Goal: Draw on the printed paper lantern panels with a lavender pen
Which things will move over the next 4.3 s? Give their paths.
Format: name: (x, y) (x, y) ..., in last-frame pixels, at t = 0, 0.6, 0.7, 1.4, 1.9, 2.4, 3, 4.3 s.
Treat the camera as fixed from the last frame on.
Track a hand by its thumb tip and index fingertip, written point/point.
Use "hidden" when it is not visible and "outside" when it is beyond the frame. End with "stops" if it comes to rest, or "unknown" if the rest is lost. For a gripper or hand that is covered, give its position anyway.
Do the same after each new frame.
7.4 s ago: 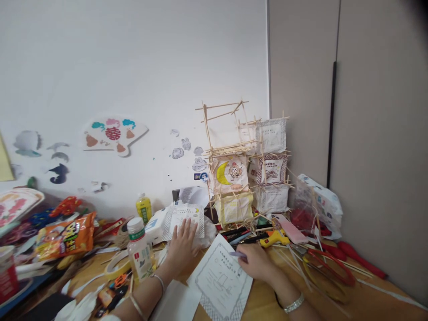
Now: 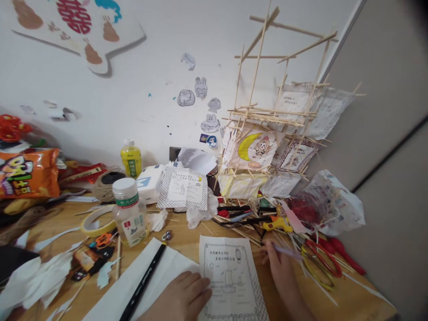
lavender pen: (284, 251) (266, 268) (263, 271) (255, 275) (232, 249) (232, 238) (231, 226) (237, 230)
paper lantern panel with boat drawing: (229, 281) (227, 281) (228, 278) (218, 261) (197, 236) (202, 235) (204, 231) (205, 234)
left hand: (202, 298)/(213, 296) (188, 295)/(209, 288) (190, 289)/(211, 283) (170, 287)/(199, 251) (195, 280)/(208, 275) (208, 292)/(216, 274) (210, 290)/(215, 261) (212, 297)/(215, 263)
right hand: (267, 242)/(262, 246) (249, 252)/(250, 244) (247, 255)/(249, 246) (241, 261)/(240, 244) (220, 236)/(223, 222) unknown

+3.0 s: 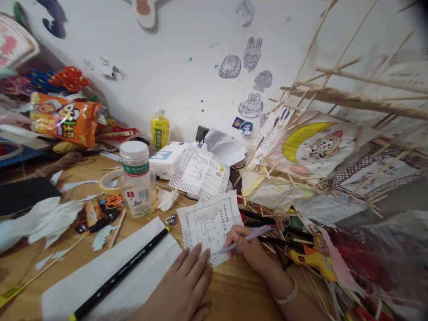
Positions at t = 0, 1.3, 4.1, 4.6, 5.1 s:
lavender pen: (247, 238) (253, 245) (257, 266) (257, 269) (255, 272)
left hand: (201, 303)/(215, 270) (201, 312)/(215, 272) (193, 305)/(215, 273) stops
right hand: (232, 232)/(229, 247) (227, 245)/(237, 257) (226, 252)/(235, 268) (226, 255)/(234, 271) (226, 259)/(234, 276)

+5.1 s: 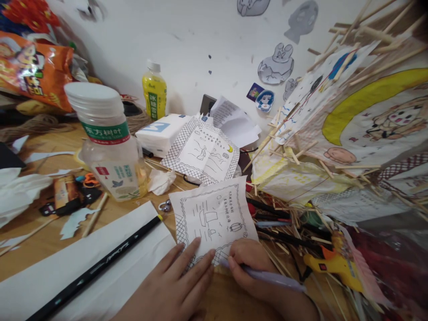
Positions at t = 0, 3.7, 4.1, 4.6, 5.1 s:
lavender pen: (266, 276) (266, 257) (267, 256) (268, 254) (269, 247)
right hand: (229, 256)/(238, 277) (233, 246)/(241, 263) (235, 245)/(243, 262) (236, 246)/(245, 263) (238, 247)/(246, 260)

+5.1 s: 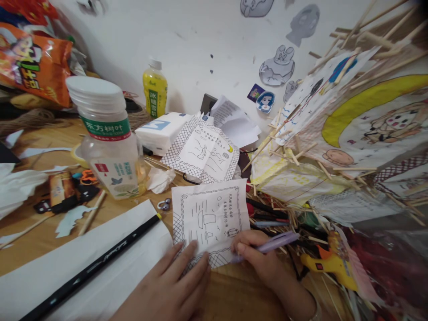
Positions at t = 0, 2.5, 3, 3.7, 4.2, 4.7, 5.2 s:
lavender pen: (267, 247) (265, 252) (265, 250) (266, 247) (269, 255) (263, 263) (261, 265)
right hand: (237, 246)/(245, 260) (236, 243)/(244, 257) (237, 244)/(245, 257) (238, 246)/(246, 259) (236, 243)/(231, 246) (228, 251)/(239, 269) (228, 255)/(240, 270)

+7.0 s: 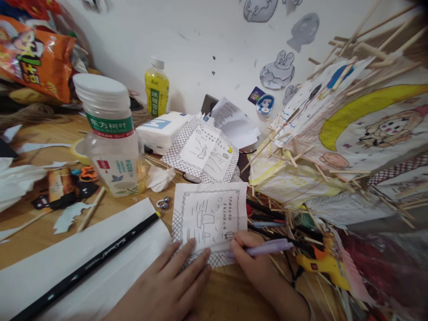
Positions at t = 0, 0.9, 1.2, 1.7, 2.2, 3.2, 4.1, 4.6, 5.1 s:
lavender pen: (261, 250) (259, 244) (264, 249) (259, 264) (259, 263) (262, 251) (261, 246) (260, 244) (261, 238)
right hand: (234, 242)/(242, 258) (235, 247)/(243, 257) (235, 241)/(236, 258) (226, 255)/(235, 271) (227, 254)/(235, 271) (232, 244)/(241, 260) (233, 242)/(244, 257) (232, 242)/(246, 257) (234, 239)/(242, 255)

